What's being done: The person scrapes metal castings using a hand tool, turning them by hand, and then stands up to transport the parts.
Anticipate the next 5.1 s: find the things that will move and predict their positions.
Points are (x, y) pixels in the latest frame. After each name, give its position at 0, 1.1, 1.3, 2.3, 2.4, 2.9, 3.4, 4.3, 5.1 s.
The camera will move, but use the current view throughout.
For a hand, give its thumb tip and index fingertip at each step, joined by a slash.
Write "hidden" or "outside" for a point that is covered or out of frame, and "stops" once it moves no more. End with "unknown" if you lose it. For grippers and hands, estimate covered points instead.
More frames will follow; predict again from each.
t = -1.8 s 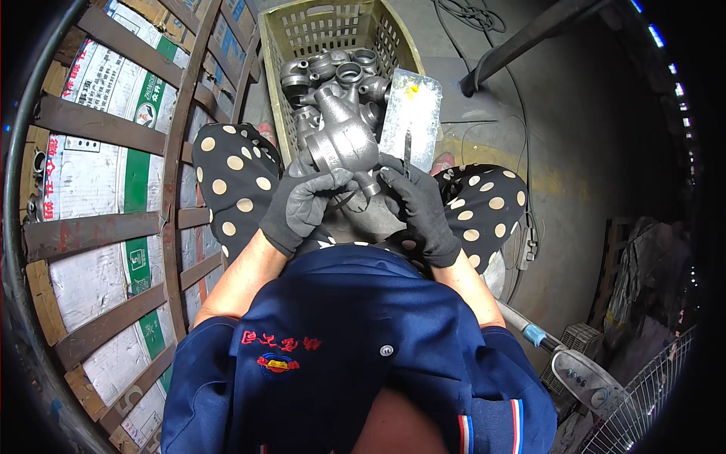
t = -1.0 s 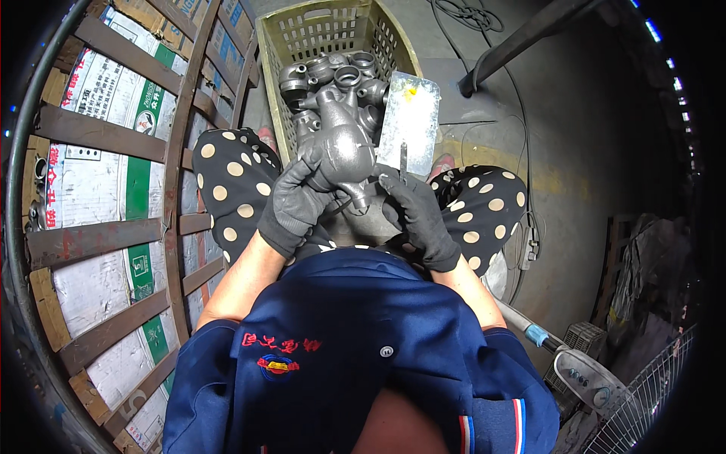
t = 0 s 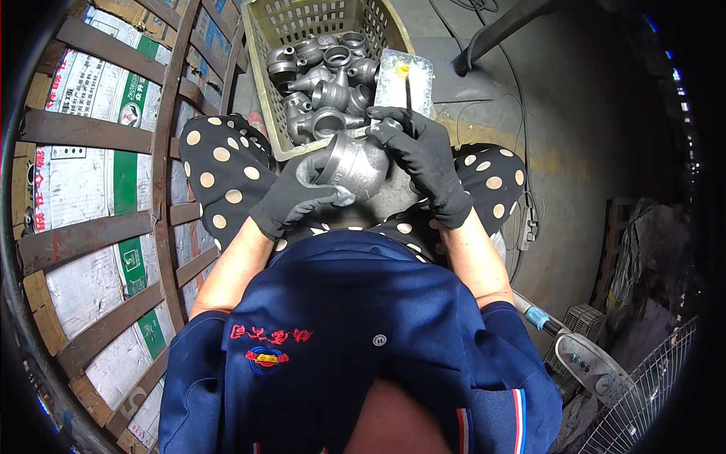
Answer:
silver metal valve casting: (355, 165) (359, 141) (358, 141) (361, 154) (361, 161) (300, 86) (291, 84) stops
silver metal valve casting: (330, 124) (330, 124) (330, 124) (330, 124) (330, 124) (330, 124) (333, 123) (347, 142) (319, 108)
thin metal scraper tool: (408, 102) (442, 117) (442, 114) (440, 98) (439, 99) (453, 118) (434, 117) (410, 97) (435, 106)
left hand: (345, 192)/(352, 161) (312, 152)/(310, 136) (312, 152)/(310, 132) (342, 177)/(343, 145) (343, 173)/(344, 158) (296, 85)/(289, 82) (320, 129)/(319, 114) (317, 131)/(326, 130) (303, 107)/(299, 102)
right hand: (378, 130)/(374, 112) (416, 125)/(399, 119) (416, 123)/(399, 116) (409, 116)/(394, 114) (405, 121)/(389, 121) (433, 130)/(417, 124) (417, 135)/(403, 128) (383, 112)/(374, 105) (414, 122)/(402, 116)

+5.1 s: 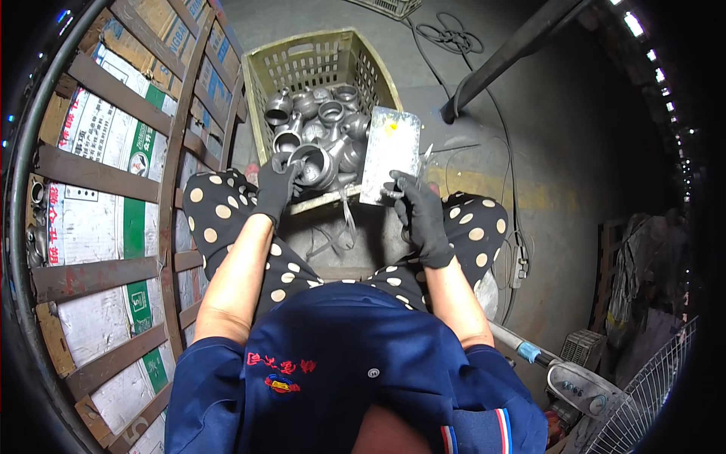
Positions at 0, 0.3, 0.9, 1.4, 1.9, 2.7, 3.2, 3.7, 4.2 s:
silver metal valve casting: (316, 165) (328, 149) (328, 149) (328, 149) (328, 149) (328, 149) hidden hidden hidden
thin metal scraper tool: (423, 165) (378, 188) (306, 160) (300, 174) hidden hidden hidden hidden hidden
rectangular metal plate with yellow spot: (391, 154) (391, 154) (391, 154) (389, 155) (319, 161) (278, 95) (285, 115) (307, 117) (287, 106)
olive plastic crate of castings: (320, 116) (320, 116) (320, 116) (320, 116) (320, 116) (330, 111) (327, 101) (332, 107) (322, 111)
left hand: (302, 164)/(298, 158) (361, 196)/(363, 182) (315, 175)/(324, 173) (320, 184)/(327, 182) (314, 187)/(312, 167) (273, 156)/(278, 150) (266, 164)/(265, 157) (285, 163)/(283, 162) (263, 190)/(270, 181)
right hand: (403, 181)/(393, 175) (367, 202)/(353, 206) (410, 200)/(412, 198) (395, 194)/(391, 190) (384, 204)/(376, 202) (372, 181)/(363, 181) (375, 179)/(365, 183) (376, 175)/(366, 178) (342, 195)/(338, 191)

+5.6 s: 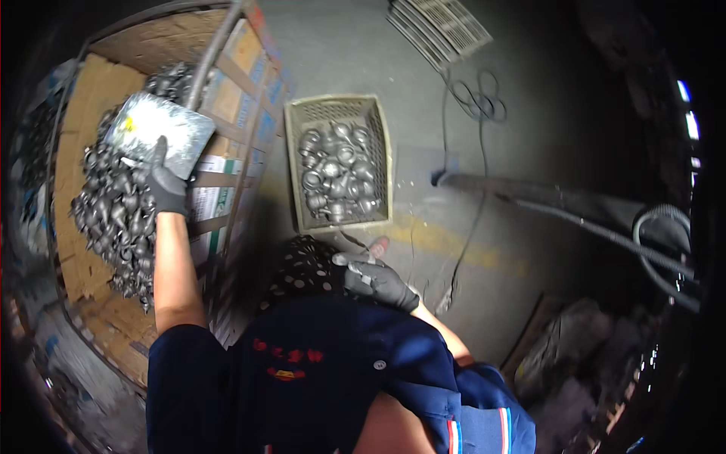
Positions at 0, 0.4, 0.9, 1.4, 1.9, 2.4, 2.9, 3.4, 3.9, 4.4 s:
rectangular metal plate with yellow spot: (160, 135) (171, 132) (171, 127) (170, 127) (177, 128) (179, 121) (177, 134) (178, 129) stops
olive plastic crate of castings: (338, 162) (338, 162) (338, 162) (338, 162) (338, 162) (351, 102) (345, 94) (328, 81) stops
grey pull strap: (361, 259) (370, 257) (394, 241) (399, 259) (402, 230) (400, 135) (396, 86) hidden hidden hidden
left hand: (165, 146)/(170, 138) (170, 140)/(174, 134) (168, 132)/(171, 127) (170, 136)/(168, 131) (175, 136)/(172, 129) (178, 126)/(184, 120) (186, 141)/(192, 139) (182, 130)/(187, 138) (185, 124)/(190, 132) (184, 124)/(191, 134)
right hand: (359, 266)/(335, 260) (355, 248)/(346, 237) (390, 237)/(383, 225) (390, 273)/(381, 270) (399, 229)/(396, 233) (408, 102)/(400, 100) (404, 65)/(395, 62) (301, 69)/(293, 73) (263, 129)/(254, 139) (284, 148)/(279, 160)

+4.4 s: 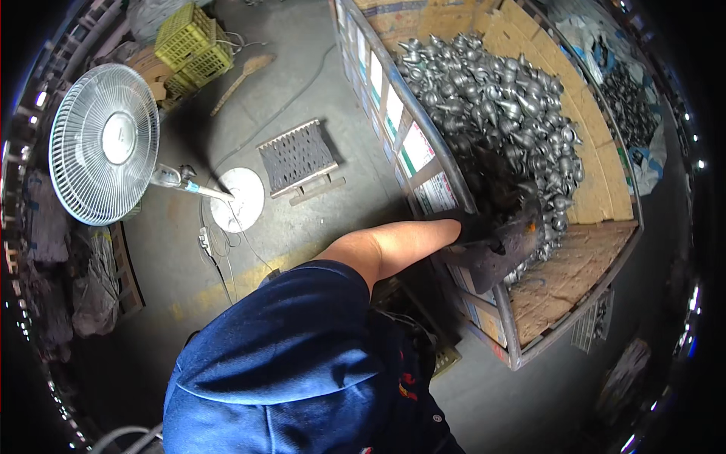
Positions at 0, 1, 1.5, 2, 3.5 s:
rectangular metal plate with yellow spot: (503, 245) (527, 331) stops
olive plastic crate of castings: (425, 335) (425, 335) (425, 335) (425, 335) (397, 321)
left hand: (498, 252)/(490, 240) (526, 330)/(524, 330) (525, 328)/(538, 322) (516, 332)/(541, 332) (299, 234)/(307, 225)
right hand: (410, 293)/(408, 278) (364, 343)/(362, 335) (366, 343)/(363, 333) unknown

